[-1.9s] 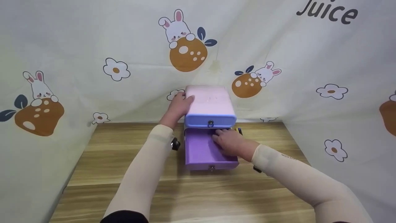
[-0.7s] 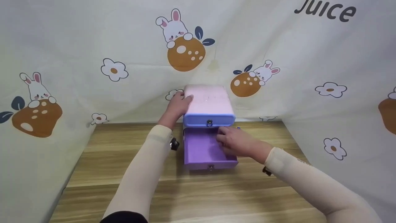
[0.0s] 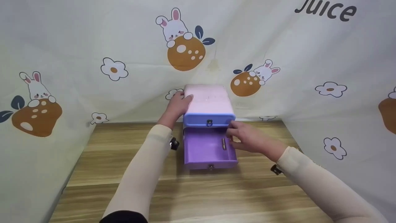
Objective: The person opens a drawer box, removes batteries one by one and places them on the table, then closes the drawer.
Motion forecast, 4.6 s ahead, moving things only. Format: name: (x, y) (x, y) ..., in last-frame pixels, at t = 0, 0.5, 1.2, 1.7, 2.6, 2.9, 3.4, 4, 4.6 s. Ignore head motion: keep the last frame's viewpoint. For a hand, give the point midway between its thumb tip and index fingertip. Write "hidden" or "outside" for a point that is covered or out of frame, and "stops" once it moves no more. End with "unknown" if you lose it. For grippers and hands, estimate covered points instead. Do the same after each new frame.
red battery: hidden (239, 137) (246, 132) (249, 128) (249, 125) (249, 125) (247, 125) (246, 127) hidden
right hand: (227, 143) (236, 140) (242, 135) (244, 132) (246, 128) (245, 128) (243, 128) (241, 130) (242, 132)

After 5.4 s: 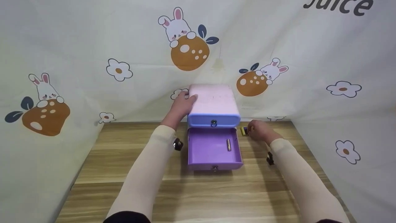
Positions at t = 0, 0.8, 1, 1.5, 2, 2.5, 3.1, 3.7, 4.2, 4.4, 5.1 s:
gold battery: (229, 145) (229, 145) (229, 145) (229, 145) (229, 145) hidden hidden hidden hidden hidden (217, 144)
right hand: (247, 134) (248, 136) (247, 133) (247, 129) (233, 136) (219, 142) (222, 141) (221, 143) (218, 146) (217, 147) (215, 149)

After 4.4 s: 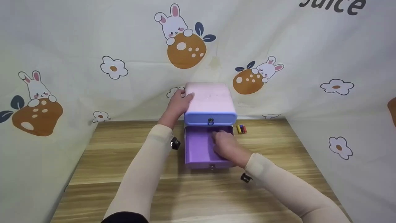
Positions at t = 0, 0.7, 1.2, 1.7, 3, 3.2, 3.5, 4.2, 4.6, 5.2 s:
gold battery: hidden (214, 143) (216, 143) (218, 143) (228, 139) (229, 138) (231, 136) (237, 135) (241, 131) (246, 127)
right hand: (214, 145) (212, 147) (214, 149) (215, 148) (225, 143) (226, 143) (229, 141) (237, 140) (240, 137) (245, 133)

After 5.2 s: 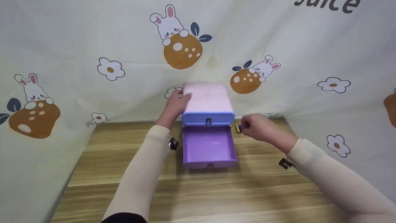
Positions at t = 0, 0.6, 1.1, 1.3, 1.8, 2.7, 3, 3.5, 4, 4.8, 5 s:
gold battery: (244, 126) (247, 122) (249, 119) (250, 117) (252, 113) (253, 110) (253, 109) (251, 111) (250, 113) stops
right hand: (242, 132) (245, 128) (246, 123) (247, 122) (250, 118) (251, 114) (251, 114) (250, 116) (247, 117) stops

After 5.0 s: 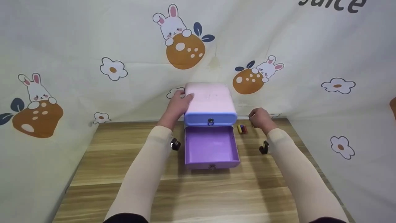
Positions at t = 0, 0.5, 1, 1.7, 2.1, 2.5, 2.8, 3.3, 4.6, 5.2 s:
gold battery: (251, 116) (251, 118) (250, 120) (249, 122) hidden hidden hidden hidden (247, 128) (247, 128)
right hand: (248, 121) (248, 122) (247, 124) (247, 126) (246, 127) (245, 129) (245, 128) (247, 128) (243, 142) (225, 177)

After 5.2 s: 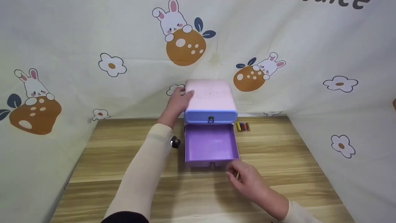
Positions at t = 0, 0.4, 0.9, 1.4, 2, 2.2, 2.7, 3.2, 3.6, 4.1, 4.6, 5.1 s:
purple plastic drawer: (212, 146) (212, 146) (212, 146) (212, 145) (212, 145) (212, 145) (212, 145) (212, 143) (212, 142) (212, 140) (211, 137) (211, 135)
right hand: (225, 175) (214, 178) (211, 177) (212, 174) (210, 174) (211, 174) (211, 174) (210, 173) (209, 173) (208, 171) (207, 169) (208, 167)

